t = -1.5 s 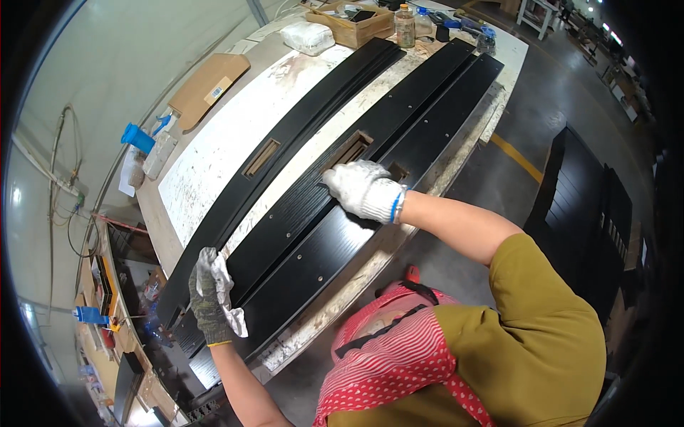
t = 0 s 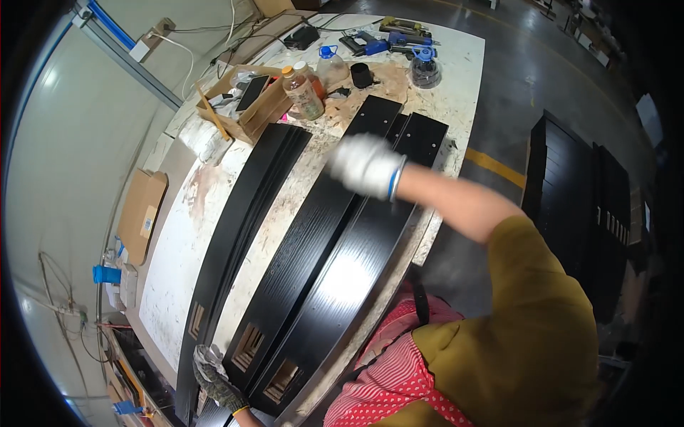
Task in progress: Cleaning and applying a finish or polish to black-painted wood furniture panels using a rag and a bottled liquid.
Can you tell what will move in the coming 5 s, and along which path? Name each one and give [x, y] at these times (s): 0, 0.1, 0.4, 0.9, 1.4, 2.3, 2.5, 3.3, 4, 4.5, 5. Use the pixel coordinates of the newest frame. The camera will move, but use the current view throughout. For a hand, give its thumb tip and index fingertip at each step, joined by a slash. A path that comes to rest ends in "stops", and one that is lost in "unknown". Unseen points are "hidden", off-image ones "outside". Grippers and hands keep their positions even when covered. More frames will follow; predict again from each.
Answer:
white rag: [210, 359] [210, 356] [210, 356] [209, 365] [216, 315] [386, 199] [392, 187] [411, 213] [280, 312] [420, 122] [349, 211]
long black wood panel with slot: [212, 272] [212, 272] [212, 272] [212, 272] [212, 272] [229, 271] [227, 269] [268, 296] [273, 305] [283, 286] [303, 272]
left hand: [202, 364]/[194, 357] [202, 362]/[194, 354] [209, 362]/[196, 356] [204, 369]/[195, 365] [237, 333]/[212, 311] [223, 311]/[214, 311] [219, 312]/[212, 312] [209, 348]/[218, 353] [257, 365]/[221, 331] [252, 362]/[221, 332] [291, 235]/[277, 206]
right hand: [342, 167]/[346, 171] [376, 117]/[378, 121] [381, 109]/[383, 108] [411, 109]/[417, 107] [389, 103]/[376, 88] [403, 173]/[392, 159] [411, 165]/[400, 152] [437, 175]/[420, 166] [266, 323]/[258, 309] [432, 113]/[428, 101] [358, 192]/[338, 162]

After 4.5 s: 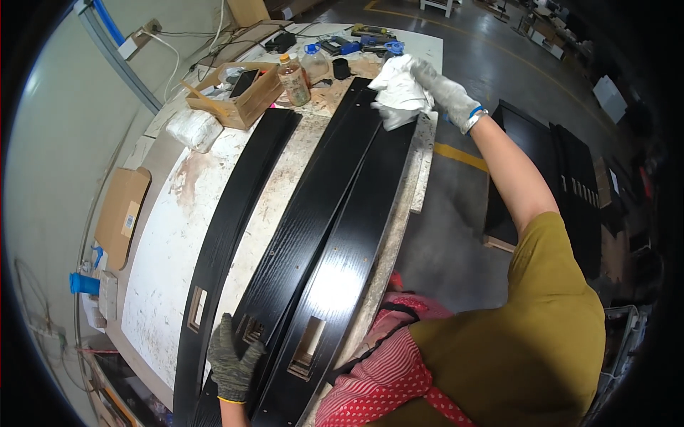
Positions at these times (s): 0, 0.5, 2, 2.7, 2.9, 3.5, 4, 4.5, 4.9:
white rag: [400, 91] [359, 148] [346, 86] [358, 116] [361, 112] [373, 94] [371, 107] [380, 104] [382, 88]
plastic bottle with orange cap: [294, 81] [294, 81] [294, 81] [280, 77] [269, 77] [352, 102] [333, 98] [340, 97] [336, 69]
long black wood panel with slot: [273, 283] [291, 267] stops
left hand: [265, 346]/[224, 318] [307, 177]/[288, 155] [312, 99]/[314, 93] [302, 87]/[293, 85] [279, 92]/[265, 89] [343, 142]/[323, 106] [311, 141]/[302, 99] [316, 141]/[308, 99] [338, 104]/[313, 78]
right hand: [410, 80]/[405, 75] [373, 119]/[349, 104] [364, 93]/[341, 92] [376, 140]/[362, 129] [373, 132]/[359, 123] [376, 103]/[362, 80] [379, 113]/[358, 101] [393, 111]/[373, 103] [411, 82]/[387, 83]

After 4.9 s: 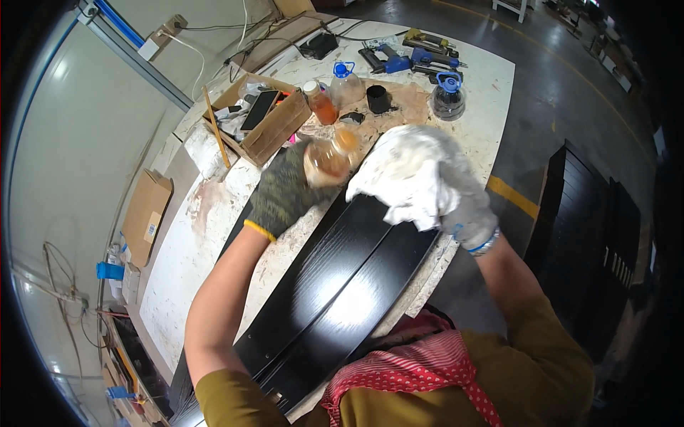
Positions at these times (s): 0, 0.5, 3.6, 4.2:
white rag: [404, 174] [490, 194] [308, 256] [315, 258]
plastic bottle with orange cap: [331, 158] [307, 121] [298, 147] [298, 147]
long black wood panel with slot: [310, 283] [310, 283] [246, 358] [226, 387]
left hand: [341, 190]/[317, 144] [322, 125]/[294, 117] [218, 381]/[214, 375] [209, 376]/[199, 363]
right hand: [446, 174]/[414, 163] [529, 197]/[499, 186] [317, 273]/[303, 261] [299, 280]/[288, 266]

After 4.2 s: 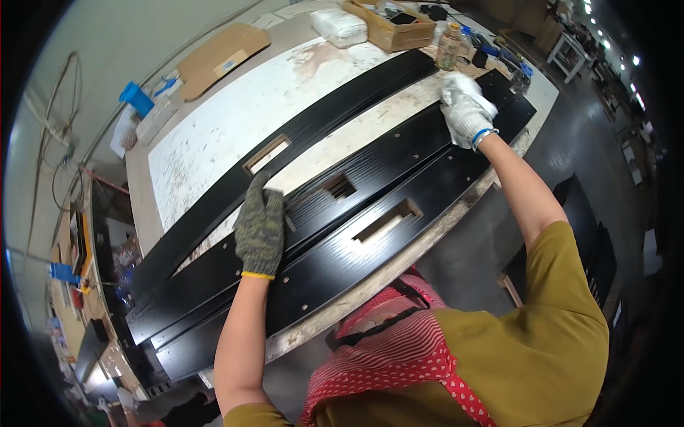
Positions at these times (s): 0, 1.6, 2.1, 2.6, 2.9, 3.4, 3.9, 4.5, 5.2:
white rag: [462, 98] [167, 297] [139, 315] [130, 302] [134, 326] [133, 326] [122, 312] [137, 331] [133, 316]
long black wood panel with slot: [326, 194] [260, 235] [233, 288] [242, 258] [231, 274] [222, 285] [228, 263] stops
left hand: [280, 194]/[265, 179] [144, 317]/[141, 299] [123, 311]/[140, 295] [221, 276]/[209, 250] [212, 264]/[198, 248] [204, 257]/[197, 242] [215, 262]/[205, 253] [214, 244]/[212, 235] [207, 257]/[201, 244]
right hand: [435, 116]/[426, 105] [197, 306]/[188, 306] [153, 326]/[151, 326] [154, 312]/[144, 311] [146, 325]/[142, 327] [142, 330]/[143, 330] [129, 316]/[130, 314] [140, 330]/[142, 335] [141, 325]/[140, 328]

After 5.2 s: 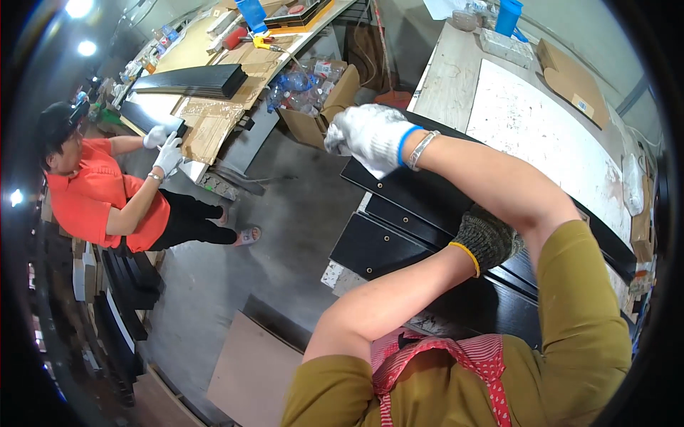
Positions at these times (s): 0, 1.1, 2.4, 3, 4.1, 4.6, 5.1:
white rag: [353, 137] [378, 151] [478, 203] [600, 337] [602, 324] [603, 336] [605, 322]
long black wood panel with slot: [515, 254] [525, 264] [553, 286] [570, 287] [576, 291] [580, 294] [571, 287]
left hand: [519, 228]/[515, 208] [526, 225]/[518, 201] [378, 149]/[399, 139] [501, 219]/[509, 202] [550, 265]/[545, 247] [554, 264]/[549, 245] [531, 246]/[539, 237]
right hand: [350, 156]/[339, 154] [370, 178]/[359, 175] [442, 226]/[446, 224] [603, 325]/[607, 319] [588, 340]/[598, 321] [598, 338]/[610, 325] [611, 316]/[611, 312]

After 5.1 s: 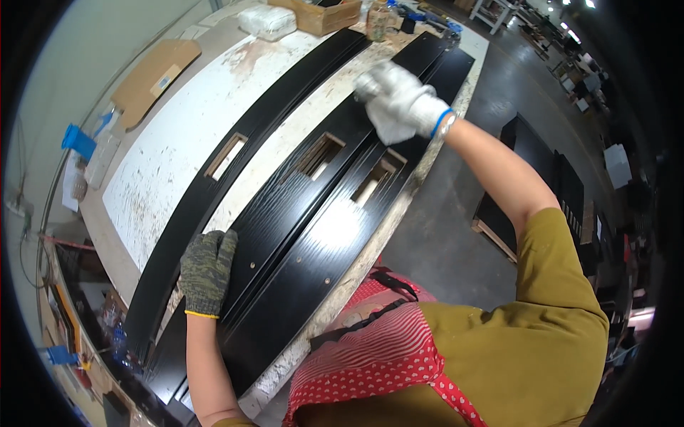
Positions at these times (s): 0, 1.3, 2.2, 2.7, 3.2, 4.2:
white rag: [383, 105] [242, 262] [420, 108] [429, 116] [431, 110] [431, 104]
long black wood panel with slot: [305, 171] [294, 186] [324, 149] [279, 122] [232, 140] [256, 122]
left hand: [226, 248]/[222, 229] [191, 287]/[191, 264] [323, 151]/[294, 152] [265, 119]/[252, 112] [225, 148]/[216, 145] [254, 172]/[225, 139]
right hand: [378, 94]/[373, 92] [239, 310]/[232, 307] [413, 98]/[414, 91] [422, 99]/[417, 87] [430, 102]/[424, 87] [419, 106]/[424, 91]

